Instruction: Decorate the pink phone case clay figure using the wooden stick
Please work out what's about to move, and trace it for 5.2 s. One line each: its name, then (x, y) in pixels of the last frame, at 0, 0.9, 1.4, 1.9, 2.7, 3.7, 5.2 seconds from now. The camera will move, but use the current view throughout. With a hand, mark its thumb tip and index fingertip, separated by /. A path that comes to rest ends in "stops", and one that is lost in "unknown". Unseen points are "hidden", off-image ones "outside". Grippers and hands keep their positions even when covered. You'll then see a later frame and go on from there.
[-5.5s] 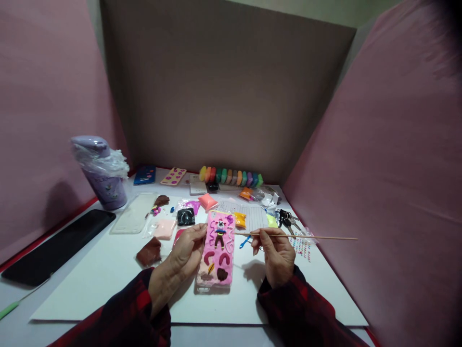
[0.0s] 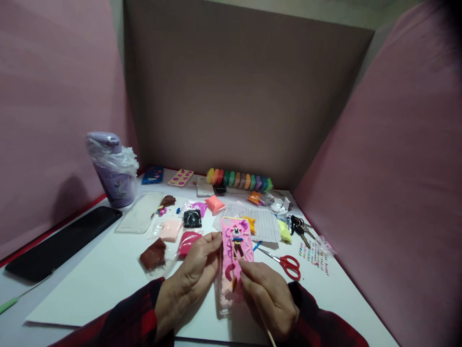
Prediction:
left hand: (235, 239)/(228, 241) (229, 233)/(233, 238) (229, 234)/(232, 239) (231, 234)/(233, 240) (225, 230)/(236, 233) unknown

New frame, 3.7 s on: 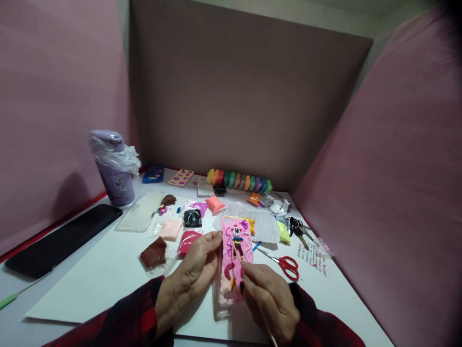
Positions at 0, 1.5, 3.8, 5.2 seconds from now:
long thin wooden stick: (258, 302) hidden (257, 305) (320, 305)

